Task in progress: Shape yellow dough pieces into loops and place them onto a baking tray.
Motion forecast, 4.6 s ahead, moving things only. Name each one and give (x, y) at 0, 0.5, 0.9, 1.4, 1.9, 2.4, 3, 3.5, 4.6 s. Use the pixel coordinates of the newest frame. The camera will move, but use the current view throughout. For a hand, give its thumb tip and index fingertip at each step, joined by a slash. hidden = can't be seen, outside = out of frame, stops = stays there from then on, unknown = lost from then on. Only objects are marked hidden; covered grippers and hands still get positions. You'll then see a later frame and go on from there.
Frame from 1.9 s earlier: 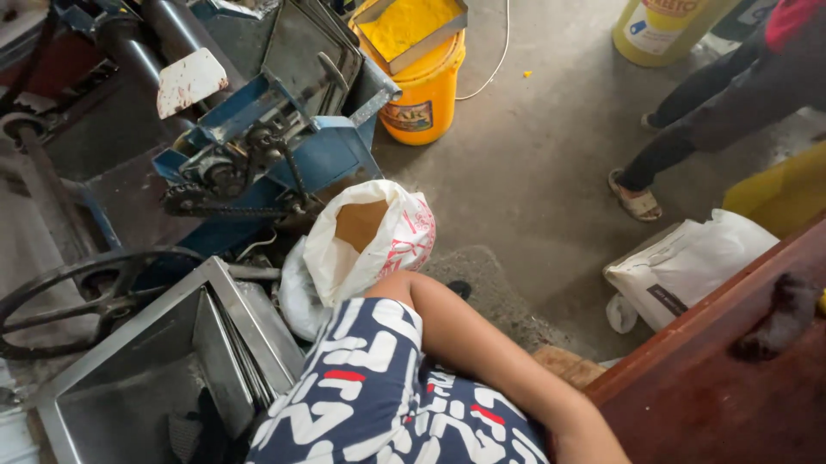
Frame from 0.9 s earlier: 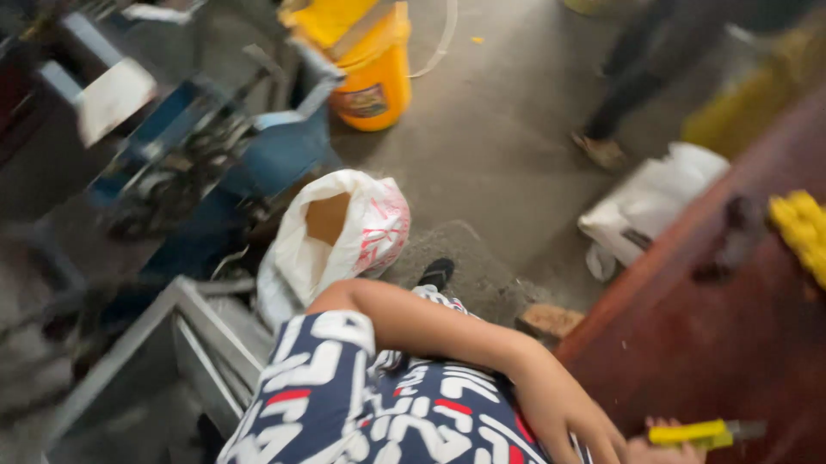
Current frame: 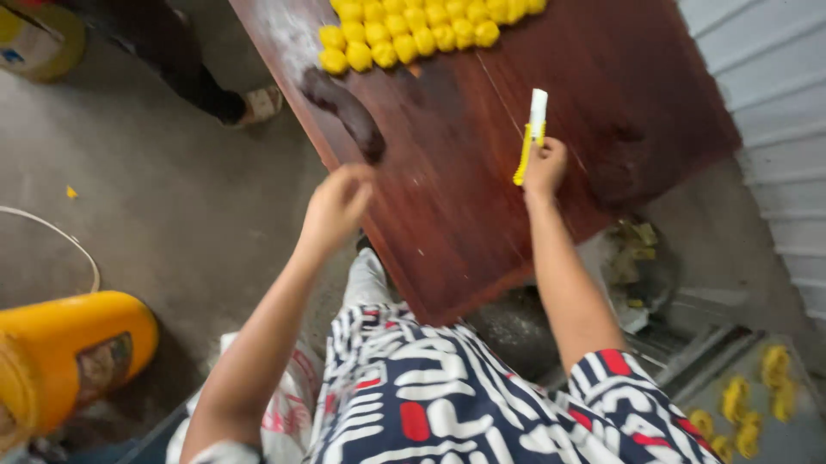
yellow utility knife: (530, 139) (556, 130) stops
yellow dough ball: (333, 61) (348, 17) (448, 185) (400, 213) (354, 239) (318, 182) (371, 195) (420, 237) (428, 225)
small piece of dark filling: hidden hidden hidden hidden hidden hidden (410, 187) (422, 241) hidden
left hand: (371, 194)/(373, 180) (360, 67)/(357, 50) (450, 216)/(461, 196) (458, 215)/(464, 189) (350, 245)/(348, 236) (312, 181)/(312, 162) (360, 196)/(367, 184) (418, 241)/(419, 224) (385, 235)/(396, 194)
right hand: (534, 144)/(542, 141) (555, 166)/(567, 156) (534, 256)/(539, 247) (534, 258)/(537, 248) (371, 162)/(385, 146) (358, 151)/(362, 143) (417, 191)/(408, 178) (430, 245)/(435, 223) (437, 229)/(439, 223)

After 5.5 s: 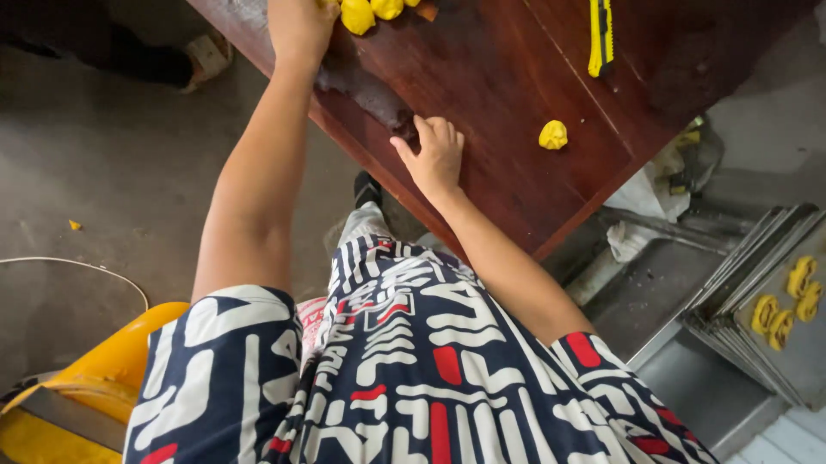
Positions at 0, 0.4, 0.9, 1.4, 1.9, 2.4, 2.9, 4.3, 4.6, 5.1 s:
yellow dough ball: (329, 3) (293, 44) (484, 166) (501, 207) (481, 174) (534, 83) stops
yellow dough ball: (357, 15) (357, 15) (357, 15) (357, 15) (357, 15) (351, 11) (303, 80) (507, 205) (531, 216) (611, 132)
small piece of dark filling: hidden (417, 134) (496, 181) (512, 223) hidden hidden hidden hidden hidden hidden
left hand: (334, 5)/outside (291, 41)/(278, 29) (484, 180)/(487, 166) (496, 222)/(500, 201) (452, 193)/(466, 153) (354, 22)/(346, 3) (306, 88)/(288, 67) (498, 225)/(506, 193) (524, 233)/(533, 215) (507, 64)/(532, 41)
right hand: (395, 142)/(416, 118) (416, 136)/(421, 125) (503, 189)/(510, 170) (514, 245)/(527, 217) (473, 187)/(482, 165) (459, 99)/(462, 72) (394, 119)/(393, 103) (515, 217)/(521, 204) (536, 232)/(545, 211) (616, 142)/(625, 128)

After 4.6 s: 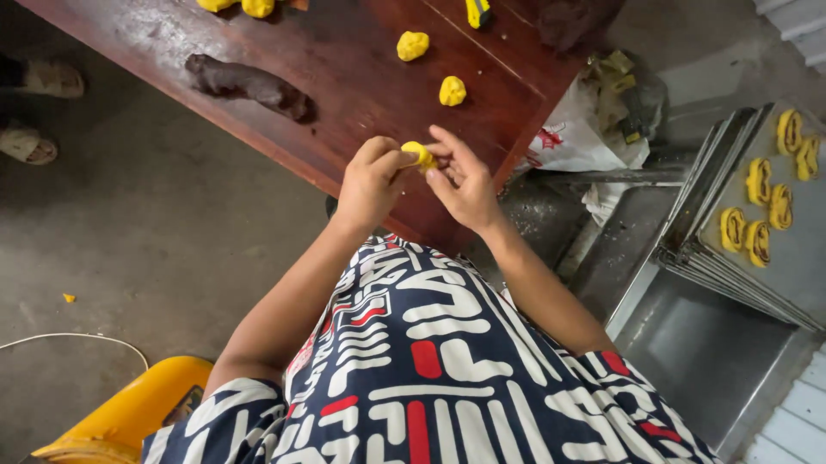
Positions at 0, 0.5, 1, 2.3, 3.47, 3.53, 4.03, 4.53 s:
yellow utility knife: (478, 12) (478, 12) (478, 12) (478, 12) (478, 12) (478, 12) (527, 50) (520, 136)
yellow dough ball: (417, 156) (505, 75) stops
yellow dough ball: hidden hidden hidden (415, 152) (507, 19) (504, 21) (512, 18) (512, 18)
left hand: (416, 176)/(415, 153) (365, 21)/outside outside (408, 158)/(408, 133) outside outside unknown
right hand: (425, 171)/(426, 147) (511, 82)/(514, 66) (356, 98)/(361, 74) (423, 175)/(423, 136) (498, 13)/outside (492, 6)/outside (506, 35)/(538, 6) (465, 98)/(477, 77)

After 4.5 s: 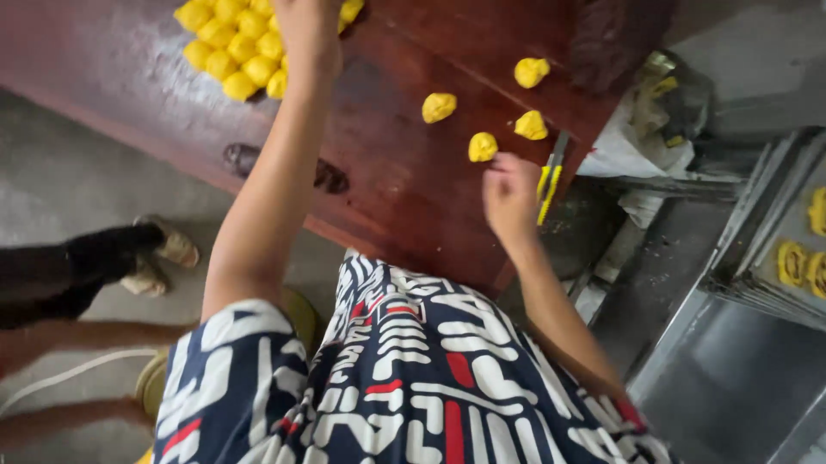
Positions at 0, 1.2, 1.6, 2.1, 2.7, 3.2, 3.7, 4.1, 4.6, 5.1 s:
yellow dough ball: hidden (412, 181) (436, 207) (436, 197) (468, 185) (505, 98) stops
yellow dough ball: hidden hidden hidden hidden hidden outside (321, 55) (271, 147) (392, 191) (393, 183)
left hand: outside (399, 203)/(405, 179) (438, 227)/(438, 201) (413, 217)/(422, 176) (456, 211)/(465, 170) (403, 27)/outside unknown
right hand: (491, 172)/(503, 154) (417, 192)/(431, 168) (456, 226)/(446, 202) (437, 217)/(439, 181) (473, 198)/(476, 177) (505, 102)/(510, 93) (337, 173)/(337, 146) (335, 181)/(333, 166) (410, 206)/(413, 187) (413, 186)/(410, 172)

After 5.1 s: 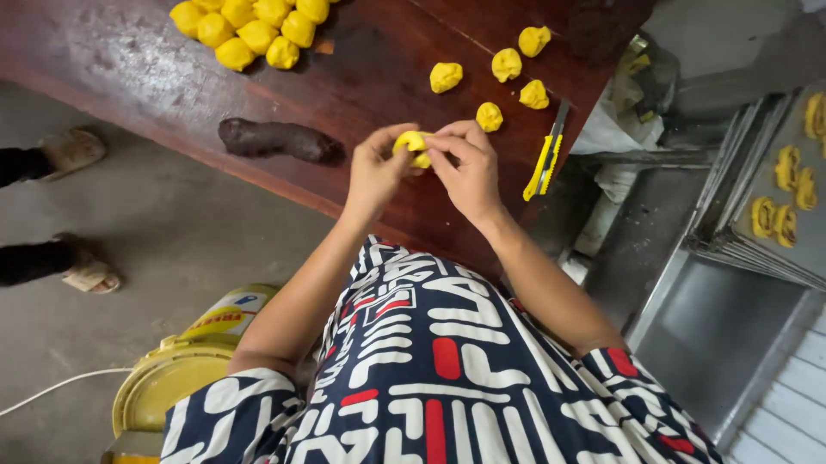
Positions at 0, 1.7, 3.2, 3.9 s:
yellow dough ball: (413, 148) (493, 19) stops
yellow dough ball: hidden hidden (464, 209) (328, 260)
right hand: (432, 151)/(430, 137) (604, 205)/(618, 198) (810, 283)/outside (514, 130)/(547, 93)

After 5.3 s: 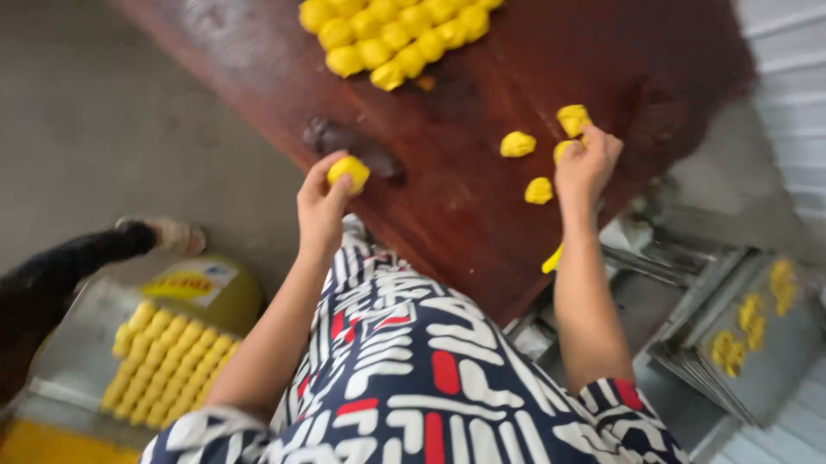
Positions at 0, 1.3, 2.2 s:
yellow dough ball: (347, 174) (442, 188) (527, 227)
left hand: (345, 178)/(342, 157) (430, 192)/(436, 175) (515, 236)/(531, 215)
right hand: (556, 142)/(561, 132) (456, 201)/(460, 183) (520, 235)/(527, 219)

